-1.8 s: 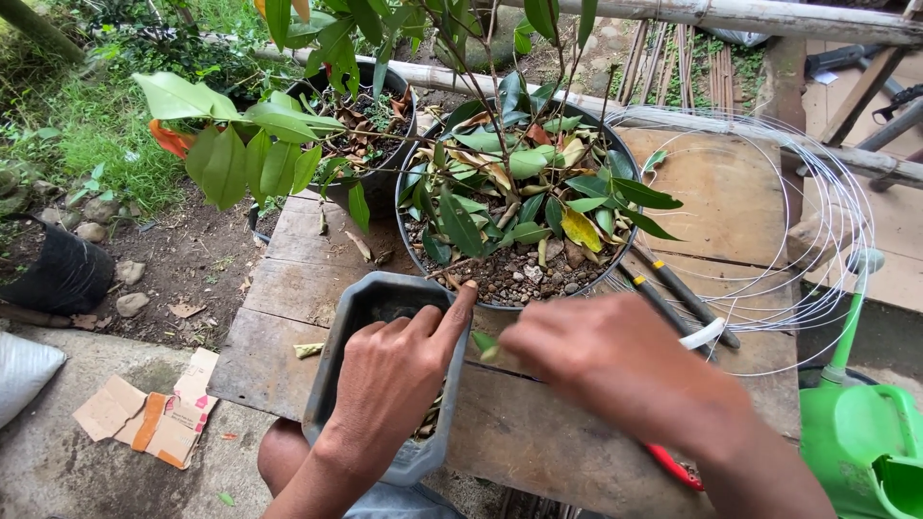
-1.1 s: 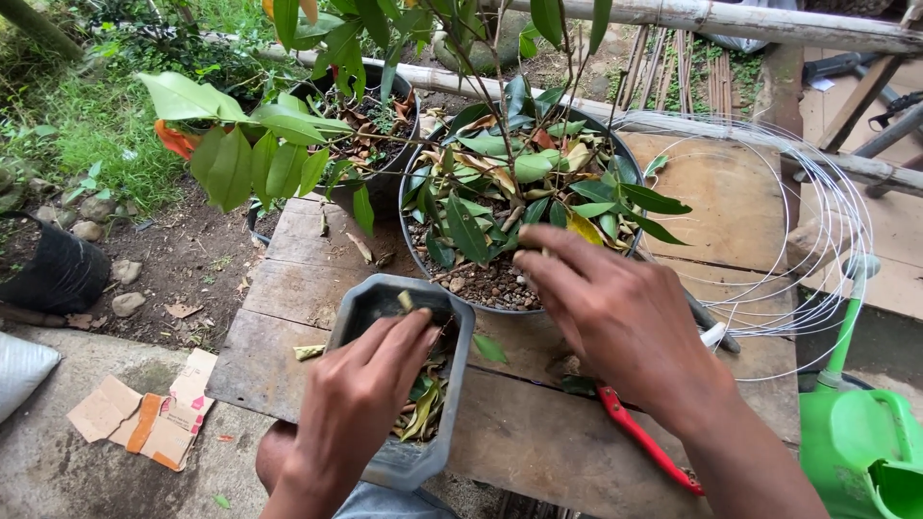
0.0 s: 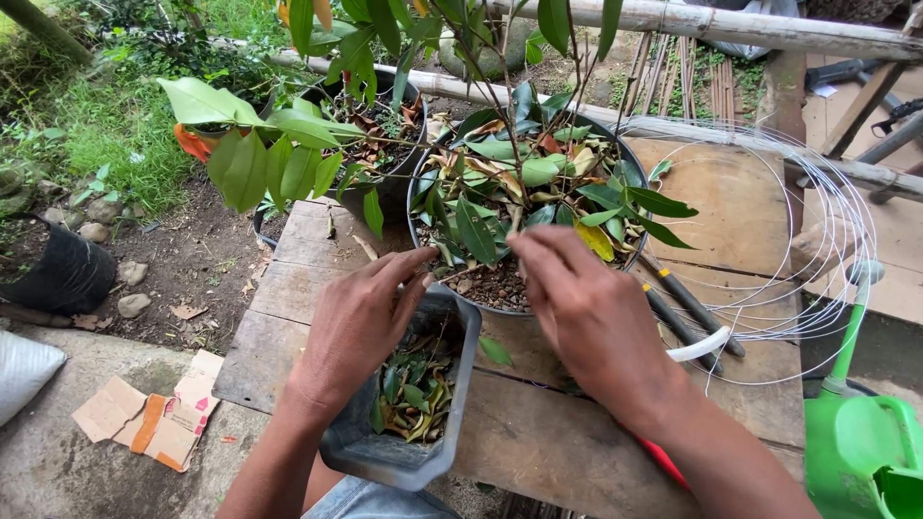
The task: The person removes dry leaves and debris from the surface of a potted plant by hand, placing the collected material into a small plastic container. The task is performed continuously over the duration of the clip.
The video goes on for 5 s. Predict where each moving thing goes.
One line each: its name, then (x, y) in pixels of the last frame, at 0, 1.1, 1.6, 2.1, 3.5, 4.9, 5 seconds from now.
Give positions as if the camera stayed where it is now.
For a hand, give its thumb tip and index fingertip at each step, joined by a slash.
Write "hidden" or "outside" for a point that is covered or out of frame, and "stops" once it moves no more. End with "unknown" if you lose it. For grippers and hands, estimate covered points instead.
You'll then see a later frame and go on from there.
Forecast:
small bunch of green and dry leaves: hidden (541, 227) (525, 298) (420, 332) hidden hidden hidden
left hand: (429, 278)/(434, 249) (427, 323)/(421, 284) (497, 325)/(494, 276) (375, 365)/(375, 357) (413, 362)/(408, 339) outside (455, 408)/(452, 416)
right hand: (531, 277)/(512, 238) (555, 262)/(554, 213) (549, 317)/(521, 284) (468, 345)/(443, 309) (534, 413)/(534, 421) (563, 269)/(534, 252) (580, 276)/(535, 251)

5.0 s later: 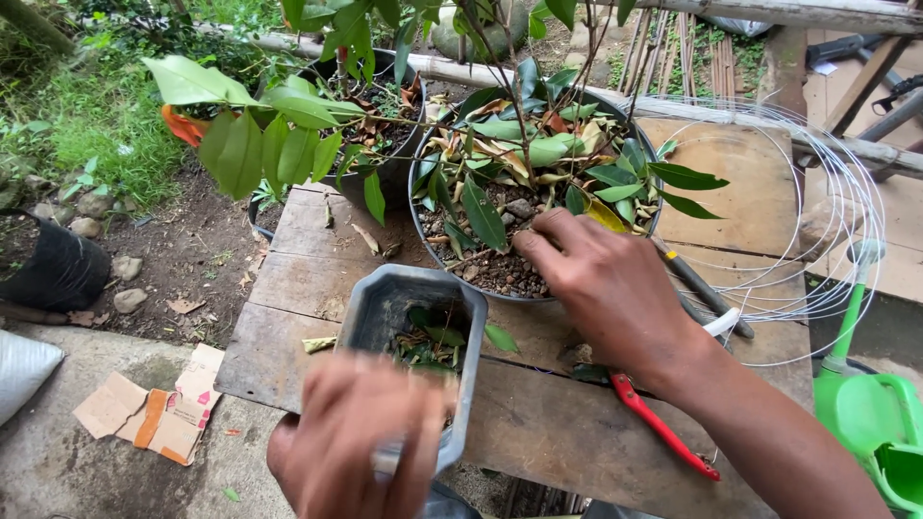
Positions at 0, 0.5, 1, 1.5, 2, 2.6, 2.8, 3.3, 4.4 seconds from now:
yellow leaf: (604, 216) (604, 216) (604, 216) (604, 216) (604, 216) (604, 216) (604, 216) (608, 234) (436, 381)
left hand: (443, 402)/(440, 411) (418, 271)/(424, 225) (449, 254)/(462, 216) (415, 292)/(418, 285) (428, 288)/(427, 231) (401, 360)/(391, 345) (388, 361)/(377, 338) (426, 401)/(429, 378) (393, 385)/(388, 347)
right hand: (571, 262)/(524, 237) (487, 352)/(460, 330) (543, 283)/(523, 262) (517, 233)/(509, 231) (540, 234)/(523, 226) (518, 309)/(508, 294) (460, 384)/(428, 372) (619, 239)/(635, 210) (468, 393)/(454, 374)

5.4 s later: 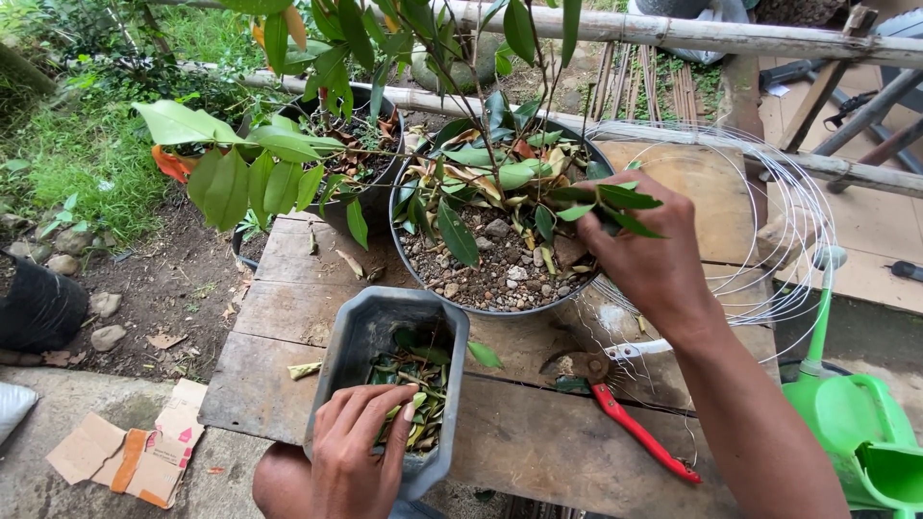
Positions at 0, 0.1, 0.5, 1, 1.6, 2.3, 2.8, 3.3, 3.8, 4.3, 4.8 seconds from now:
handful of green and withered leaves: (584, 198) (582, 196) (598, 192) (626, 289) (479, 293) (390, 324) (394, 335) (390, 389) (405, 366) stops
left hand: (409, 404)/(414, 390) (408, 404)/(415, 389) (421, 402)/(427, 384) (477, 383)/(478, 363) (374, 367)/(369, 350) (335, 341)/(335, 333) (342, 376)/(336, 378) (351, 383)/(348, 370) (372, 400)/(371, 399) (369, 397)/(373, 397) (384, 397)/(383, 396)
right hand: (580, 215)/(572, 190) (578, 200)/(583, 179) (607, 197)/(617, 172) (636, 285)/(636, 276) (471, 295)/(470, 285) (408, 327)/(390, 309) (376, 356)/(374, 324) (377, 369)/(371, 336) (558, 274)/(570, 204) (584, 245)/(570, 220) (508, 345)/(493, 313)

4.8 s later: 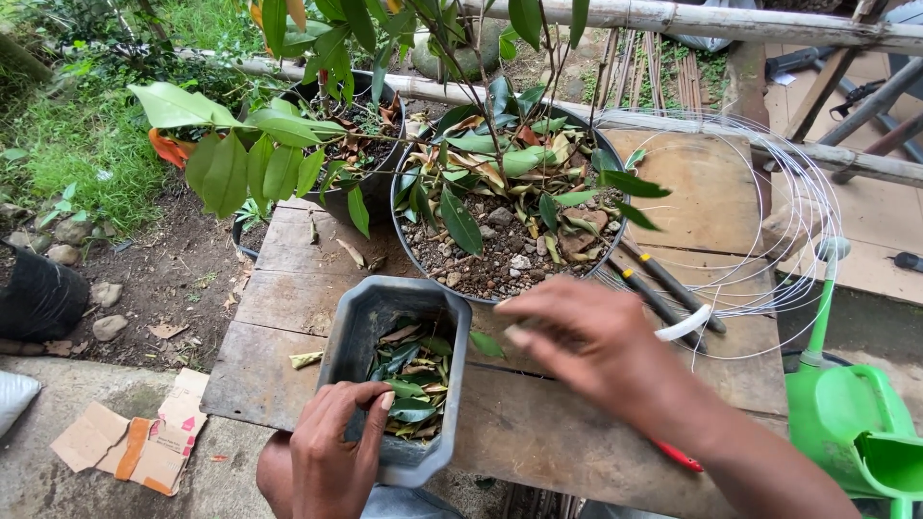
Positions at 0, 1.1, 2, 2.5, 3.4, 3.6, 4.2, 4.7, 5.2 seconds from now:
rolled yellowish dry leaf: (552, 249) (552, 249) (552, 249) (552, 249) (552, 249) (552, 249) (543, 253) (408, 374) hidden
left hand: (387, 394)/(386, 393) (393, 398)/(394, 395) (387, 398)/(388, 394) (386, 401)/(387, 395) (392, 399)/(394, 396) (398, 400)/(400, 394) (397, 401)/(400, 393) (392, 396)/(394, 380) (418, 395)/(417, 367)
right hand: (513, 343)/(498, 310) (544, 260)/(554, 239) (524, 250)/(531, 229) (517, 228)/(524, 229) (575, 248)/(573, 225) (550, 268)/(556, 235) (546, 276)/(548, 250) (469, 373)/(455, 347) (572, 270)/(580, 259)

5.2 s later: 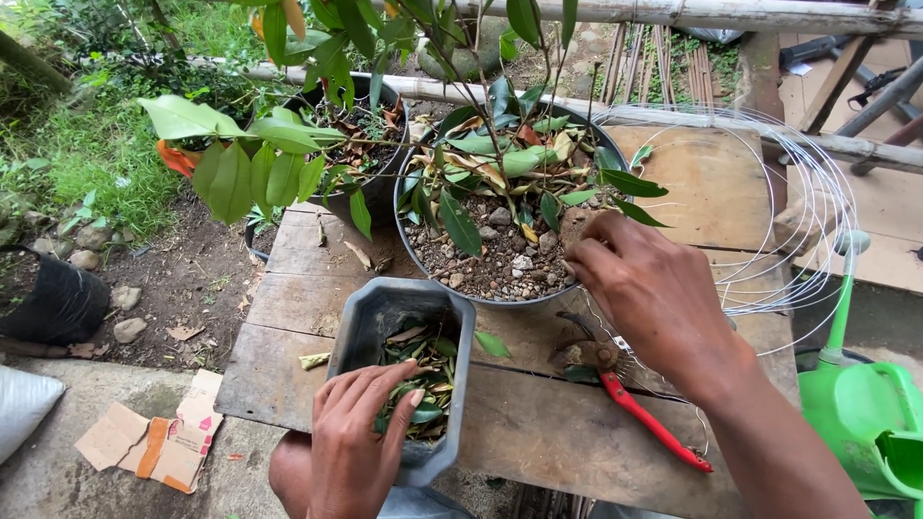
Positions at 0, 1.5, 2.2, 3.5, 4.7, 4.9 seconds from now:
clump of wilted leaves: hidden (520, 159) (522, 161) (563, 232) hidden hidden
left hand: (417, 392)/(417, 364) (414, 382)/(415, 362) (413, 385)/(413, 363) (446, 371)/(448, 349) (469, 367)/(469, 342) (484, 356)/(478, 318)
right hand: (571, 266)/(579, 255) (552, 203)/(541, 155) (544, 189)/(517, 146) (567, 213)/(576, 209) (534, 275)/(549, 175) (581, 281)/(568, 211)

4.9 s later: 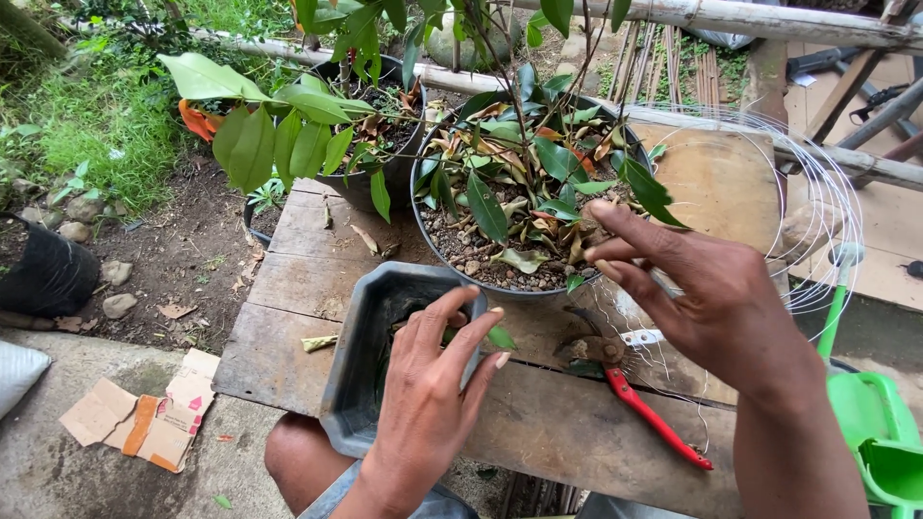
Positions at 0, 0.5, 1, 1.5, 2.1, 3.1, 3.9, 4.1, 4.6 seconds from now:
yellow-brown dry leaf: hidden hidden (575, 217) (578, 217) (571, 218) (509, 327) hidden hidden hidden
pale curled leaf: (521, 261) (521, 261) (521, 261) (521, 261) (521, 261) (521, 261) (499, 274) (502, 279) (503, 280)
left hand: (502, 351)/(498, 314) (529, 352)/(526, 296) (513, 354)/(511, 310) (522, 331)/(514, 286) (433, 352)/(415, 315) (499, 323)/(502, 297) (452, 331)/(438, 291) (494, 310)/(477, 271) (517, 309)/(506, 276)
right hand: (608, 281)/(603, 209) (566, 266)/(569, 238) (592, 244)/(601, 223) (528, 324)/(523, 317) (580, 236)/(583, 215) (518, 323)/(504, 311) (523, 280)/(516, 259) (521, 281)/(518, 264) (583, 309)/(565, 260)

